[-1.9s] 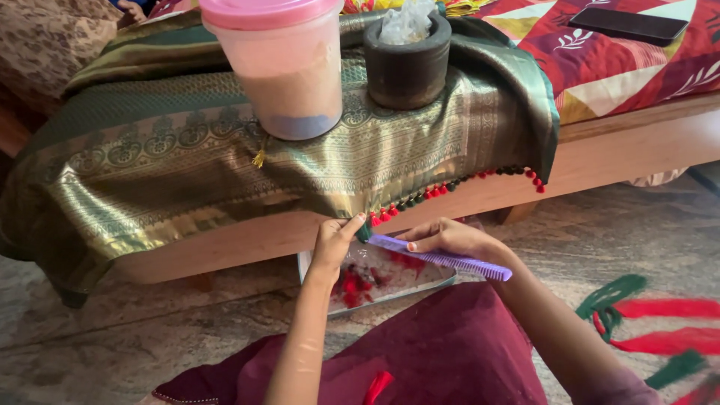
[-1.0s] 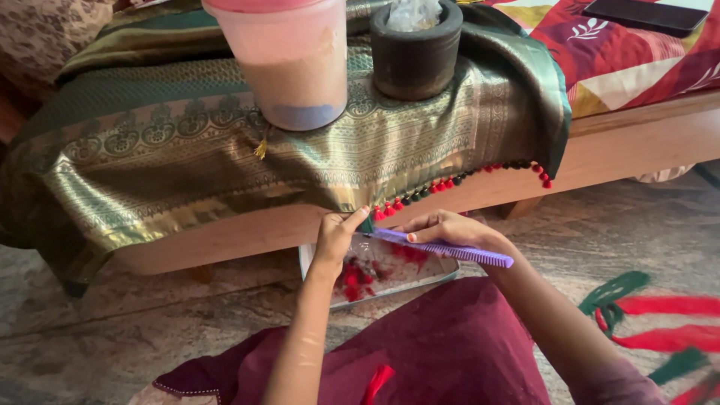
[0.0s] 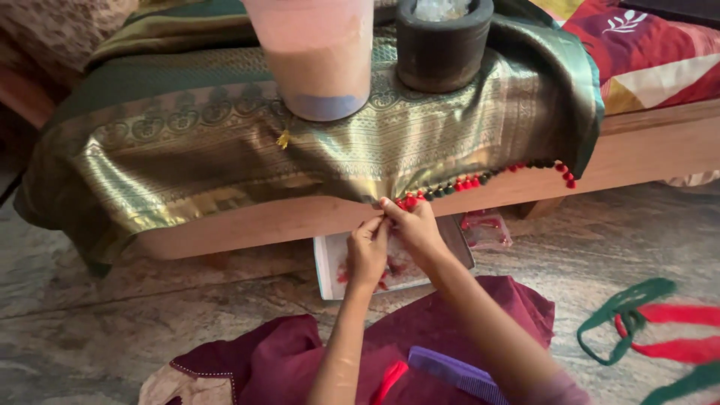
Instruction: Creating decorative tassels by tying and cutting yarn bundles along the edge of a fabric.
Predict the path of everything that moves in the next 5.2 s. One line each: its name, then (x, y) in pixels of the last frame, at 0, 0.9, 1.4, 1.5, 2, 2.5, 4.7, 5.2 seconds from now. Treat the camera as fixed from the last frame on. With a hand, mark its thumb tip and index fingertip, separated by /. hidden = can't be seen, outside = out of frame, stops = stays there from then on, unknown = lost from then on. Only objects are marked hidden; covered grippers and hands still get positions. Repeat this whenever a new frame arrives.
dark green yarn tassel: (381, 214) (401, 215) (394, 211) (394, 210) hidden hidden (379, 213) (381, 214)
left hand: (389, 220)/(390, 217) (398, 214)/(404, 219) (401, 210)/(403, 218) (400, 212)/(403, 219) (395, 223)/(388, 220) (395, 222)/(386, 215) (384, 217)/(384, 218) (386, 218)/(384, 219)
right hand: (386, 202)/(383, 212) (402, 225)/(388, 224) (431, 200)/(431, 193) (402, 178)/(400, 171) (299, 152)/(297, 154) (312, 148)/(310, 147) unknown

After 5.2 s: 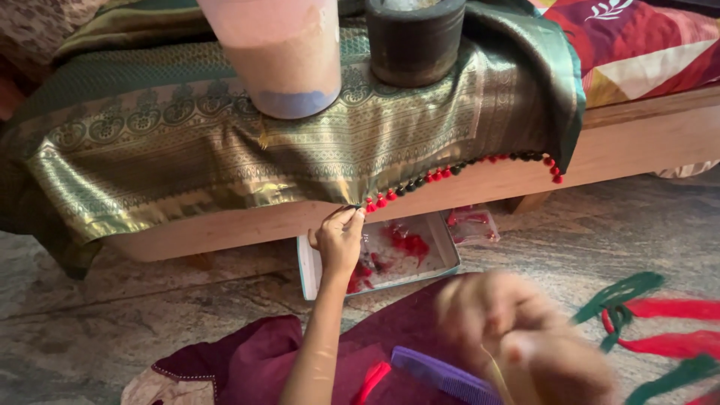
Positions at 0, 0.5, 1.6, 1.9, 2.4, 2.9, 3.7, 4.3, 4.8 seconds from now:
dark green yarn tassel: (358, 207) (362, 209) (374, 224) (365, 211) stops
left hand: (362, 211)/(361, 212) (367, 211)/(366, 213) (373, 215)/(381, 215) (370, 216)/(371, 213) stops

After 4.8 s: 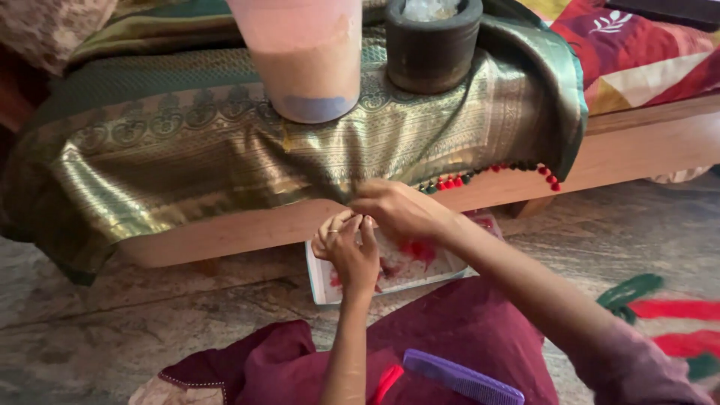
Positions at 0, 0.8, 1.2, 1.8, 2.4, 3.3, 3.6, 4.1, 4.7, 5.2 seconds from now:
left hand: (368, 219)/(366, 219) (366, 218)/(368, 218) (364, 218)/(369, 217) (363, 217)/(368, 217) (369, 210)/(371, 213) (374, 215)/(374, 216) (385, 218)/(374, 216) (368, 204)/(368, 202) (377, 210)/(373, 209) (370, 208)/(373, 208)
right hand: (371, 215)/(361, 204) (373, 223)/(370, 214) (384, 221)/(381, 219) (377, 222)/(374, 212) (394, 212)/(384, 203) (382, 208)/(377, 209) (384, 205)/(381, 208) (385, 213)/(385, 211) (386, 212)/(382, 202) (388, 212)/(387, 209)

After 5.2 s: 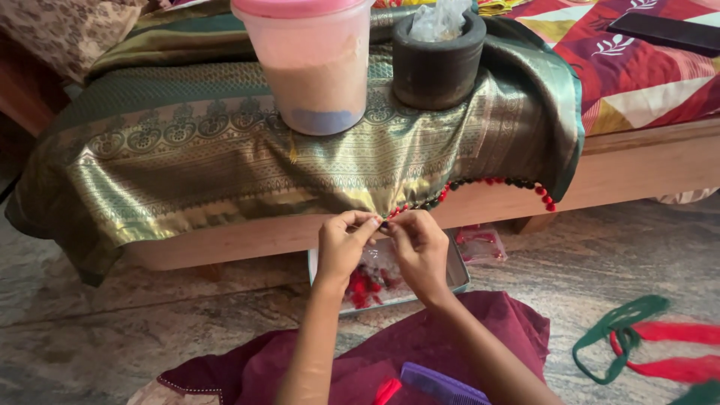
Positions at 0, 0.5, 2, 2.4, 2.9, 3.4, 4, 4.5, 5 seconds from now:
large black-handled scissors: hidden hidden hidden hidden hidden hidden hidden outside (468, 339)
dark green yarn tassel: (384, 227) (383, 224) (383, 221) (384, 227) (385, 233) (373, 231) (365, 225) (373, 223) (374, 228)
left hand: (376, 218)/(379, 218) (374, 212)/(377, 215) (365, 209)/(363, 213) (377, 204)/(397, 217) (375, 209)/(378, 226) (371, 236)/(367, 235) (363, 234)/(363, 236) (367, 230)/(367, 231) (362, 231)/(365, 231)
right hand: (394, 223)/(393, 220) (394, 223)/(394, 224) (401, 212)/(399, 211) (401, 201)/(403, 203) (392, 211)/(393, 213) (381, 248)/(385, 243) outside outside (488, 387)/(496, 393)

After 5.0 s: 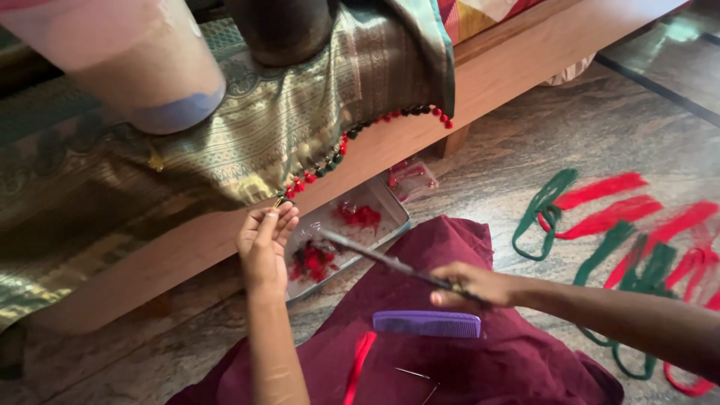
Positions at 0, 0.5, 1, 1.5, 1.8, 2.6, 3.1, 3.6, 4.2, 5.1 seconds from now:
large black-handled scissors: (407, 271) (367, 243) (366, 245) (385, 211) (403, 193) (366, 185) (362, 184) (360, 185) (353, 178) hidden
thin metal needle: hidden hidden hidden (302, 215) (300, 215) (298, 213) (293, 213) (295, 214) (294, 222) (357, 283)
left hand: (271, 211)/(275, 210) (272, 212)/(273, 216) (272, 214)/(273, 217) (280, 223)/(262, 203) (307, 225)/(304, 212) (303, 222)/(309, 222) (300, 224)/(307, 223) (302, 225)/(308, 224) (294, 230)/(298, 227) (344, 285)/(347, 291)
right hand: (433, 306)/(445, 307) (395, 268)/(405, 275) (386, 270)/(392, 275) (409, 246)/(417, 221) (424, 198)/(419, 183) (418, 178)/(411, 168) (401, 181)/(408, 169) (409, 181)/(407, 169) (382, 169)/(394, 158) (446, 360)/(427, 345)

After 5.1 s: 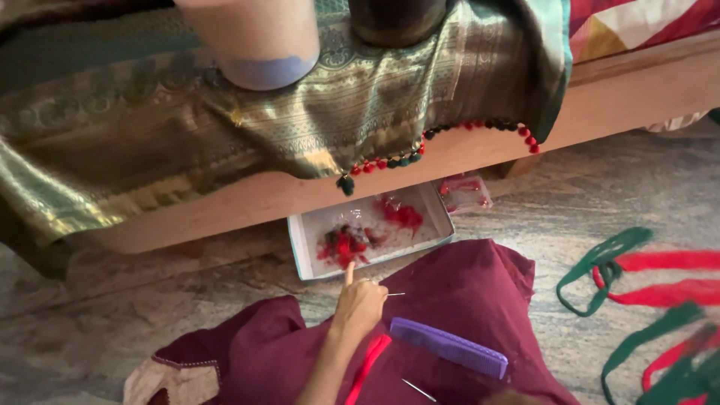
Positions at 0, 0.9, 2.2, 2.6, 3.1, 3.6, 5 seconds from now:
purple plastic comb: (449, 347) (449, 347) (414, 170) (420, 174) (454, 353) (450, 348) (450, 348)
dark green yarn tassel: (345, 185) (345, 185) (350, 195) (352, 199) (345, 190) stops
left hand: (382, 293)/(382, 300) (326, 201)/(321, 185) (343, 173)/(348, 179) (344, 178)/(350, 184) (338, 179)/(342, 178) (330, 183)/(332, 181) (337, 175)/(343, 183)
right hand: outside/(453, 384) (478, 199)/(479, 203) (395, 193)/(382, 175) (404, 188)/(390, 181) (448, 327)/(439, 330) (438, 136)/(417, 140) outside/(468, 400)

